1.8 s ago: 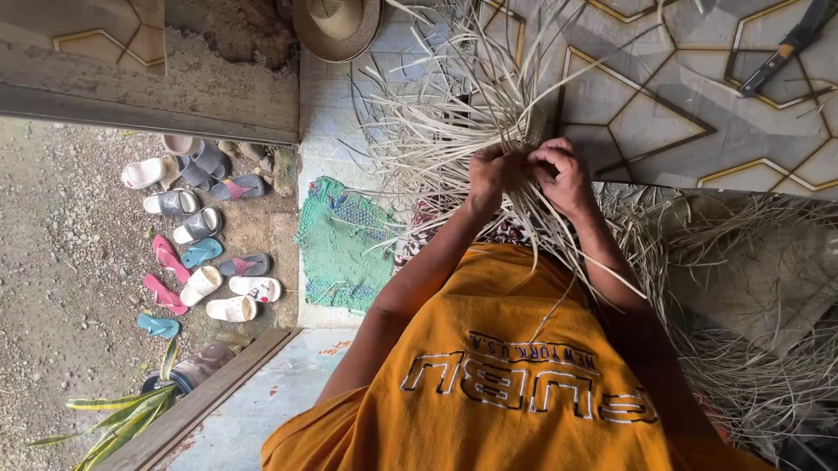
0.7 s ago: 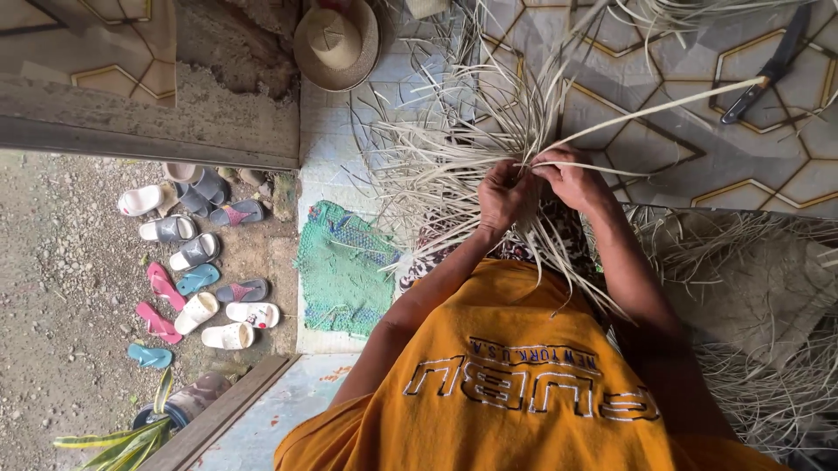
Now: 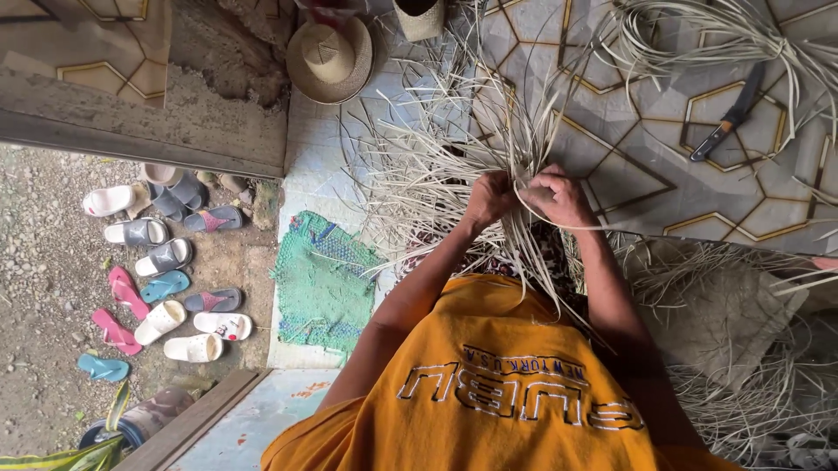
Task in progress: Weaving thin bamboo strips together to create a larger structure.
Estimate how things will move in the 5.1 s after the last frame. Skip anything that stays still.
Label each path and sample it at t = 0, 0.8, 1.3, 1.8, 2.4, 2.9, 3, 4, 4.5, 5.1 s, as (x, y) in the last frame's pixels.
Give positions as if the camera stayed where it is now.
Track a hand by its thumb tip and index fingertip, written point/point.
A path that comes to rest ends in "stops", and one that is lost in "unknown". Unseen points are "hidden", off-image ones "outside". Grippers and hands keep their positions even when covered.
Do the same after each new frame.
partly woven bamboo strip basket: (519, 178) (516, 179) (509, 179) (503, 180) stops
left hand: (516, 192)/(511, 198) (523, 188)/(517, 189) (493, 218)/(500, 195) (478, 178)/(471, 166) (502, 184)/(499, 185) (502, 194)/(505, 195) (504, 196)/(507, 198) (505, 194)/(509, 195) (503, 193)/(508, 191) (508, 192)/(504, 197)
right hand: (521, 195)/(532, 191) (525, 193)/(531, 190) (474, 233)/(481, 236) (542, 193)/(541, 186) (522, 204)/(527, 192) (528, 201)/(519, 180) (518, 194)/(511, 189) (513, 188)/(510, 187) (509, 193)/(511, 192) (511, 186)/(512, 177)

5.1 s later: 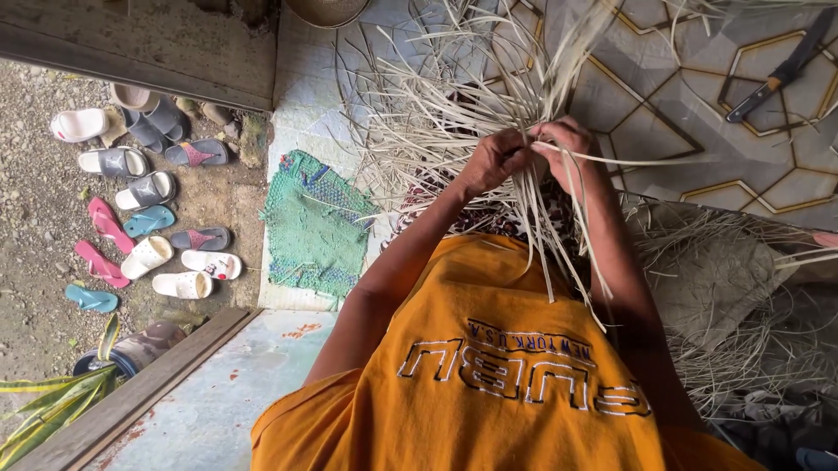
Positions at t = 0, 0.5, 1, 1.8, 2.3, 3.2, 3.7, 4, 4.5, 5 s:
partly woven bamboo strip basket: (526, 133) (523, 137) (526, 132) (524, 129) (527, 139) (541, 129) (563, 136) (544, 135) (534, 144) (531, 135)
left hand: (531, 153)/(526, 158) (523, 157)/(529, 151) (525, 146)/(532, 148) (525, 142)/(523, 151) (534, 150)/(526, 160) (550, 140)/(545, 137) (554, 122)/(543, 142) (533, 120)/(521, 142) (503, 212)/(502, 217) (529, 141)/(522, 144)
right hand: (533, 146)/(537, 135) (532, 142)/(532, 140) (541, 154)/(537, 154) (533, 148)/(541, 142) (610, 169)/(566, 130) (550, 140)/(552, 134) (501, 191)/(495, 186) (569, 143)/(563, 133) (565, 147)/(544, 136) (556, 146)/(540, 134)

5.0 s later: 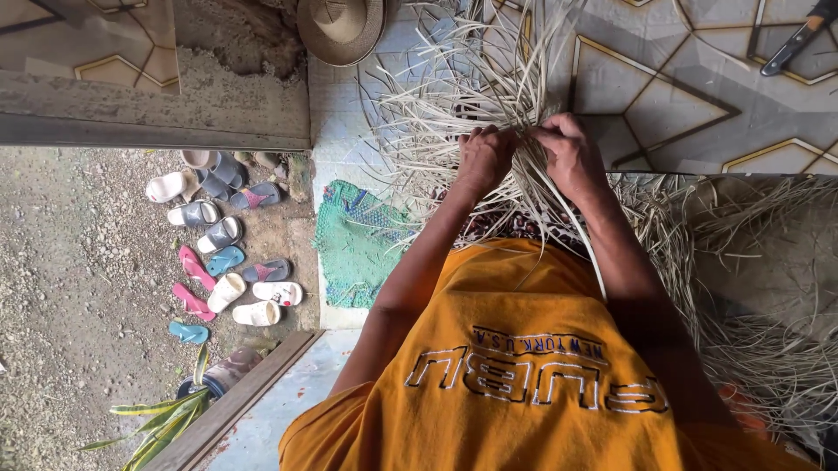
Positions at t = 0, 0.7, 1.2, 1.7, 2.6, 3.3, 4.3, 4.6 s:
right hand: (547, 142)/(527, 134) (549, 156)/(536, 136) (517, 157)/(516, 145) (518, 146)/(521, 143) (520, 145)/(523, 144) (526, 147)/(530, 141) (524, 134)/(526, 133) (530, 128)/(535, 126)

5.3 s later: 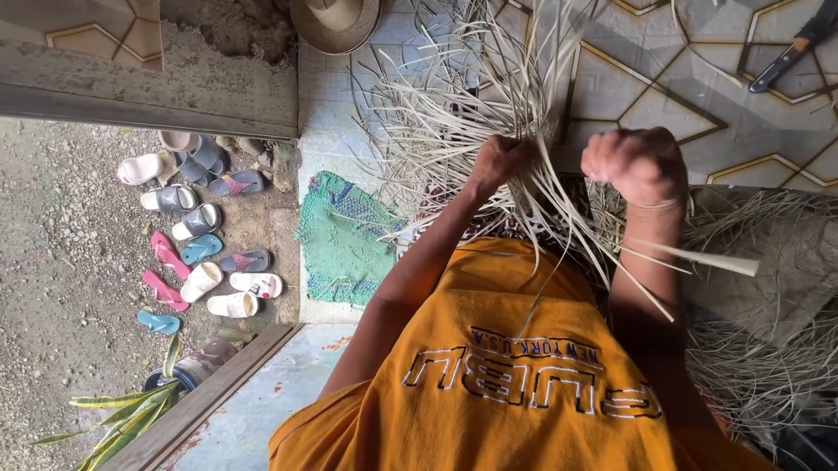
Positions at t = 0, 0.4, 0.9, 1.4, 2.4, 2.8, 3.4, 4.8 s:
partly woven bamboo strip basket: (526, 141) (524, 140) (521, 142) (524, 133) (518, 139) (516, 137) (508, 150) (517, 146)
left hand: (536, 148)/(532, 169) (537, 148)/(526, 146) (535, 144)/(525, 145) (530, 135)/(531, 132) (466, 200)/(462, 198) (508, 145)/(507, 141) (489, 167)/(495, 167) (517, 155)/(522, 154)
right hand: (649, 172)/(614, 172) (541, 141)/(539, 131) (540, 138)/(533, 138) (537, 138)/(539, 133) (548, 137)/(527, 129) (553, 110)/(547, 128) (517, 166)/(523, 166) (512, 170)/(525, 176)

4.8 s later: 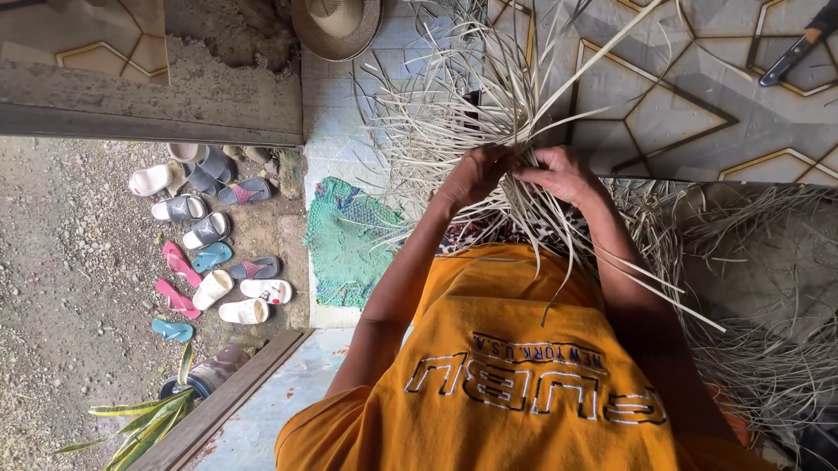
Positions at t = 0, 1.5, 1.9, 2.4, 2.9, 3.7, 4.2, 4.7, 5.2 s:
partly woven bamboo strip basket: (513, 152) (510, 150) (510, 151) (513, 149) (514, 147) (520, 145) (521, 141) (526, 140) (534, 150)
left hand: (513, 161)/(519, 159) (511, 163)/(514, 164) (503, 157)/(511, 154) (514, 163)/(520, 164) (517, 162)/(515, 162) (518, 153)/(523, 147) (524, 151)/(527, 147) (523, 145)/(530, 146) (529, 159)/(531, 167)
right hand: (509, 176)/(523, 181) (511, 153)/(516, 143) (512, 152)/(518, 151) (515, 154)/(517, 147) (516, 150)/(515, 146) (522, 144)/(524, 135) (530, 140)/(527, 140) (534, 150)/(534, 150) (539, 139)/(542, 133)

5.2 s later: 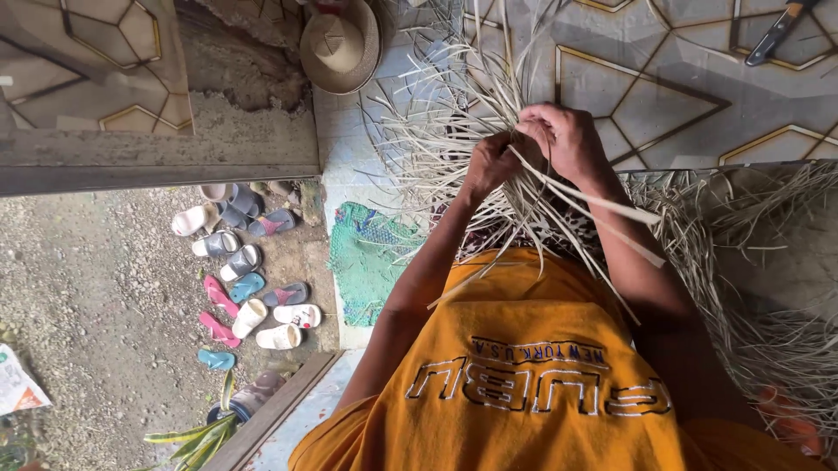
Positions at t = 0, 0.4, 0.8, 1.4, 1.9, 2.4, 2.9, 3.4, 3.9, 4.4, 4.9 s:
partly woven bamboo strip basket: (520, 139) (516, 139) (504, 133) (488, 153) (488, 140) (503, 135) (508, 133) (494, 128) (493, 124) (495, 132) (491, 127)
left hand: (518, 148)/(522, 155) (516, 147)/(517, 153) (513, 131)/(506, 148) (465, 155)/(475, 132) (428, 120)/(429, 133) (494, 133)/(494, 143) (505, 142)/(507, 156) (482, 139)/(483, 126) (488, 148)/(487, 128) (509, 151)/(497, 141) (502, 139)/(498, 144)
right hand: (521, 128)/(523, 122) (521, 141)/(521, 131) (508, 141)/(522, 150) (501, 183)/(512, 198) (513, 169)/(520, 182) (636, 242)/(624, 222) (592, 120)/(586, 97) (514, 137)/(511, 129) (512, 122)/(499, 112) (508, 139)/(511, 135) (494, 135)/(503, 132)

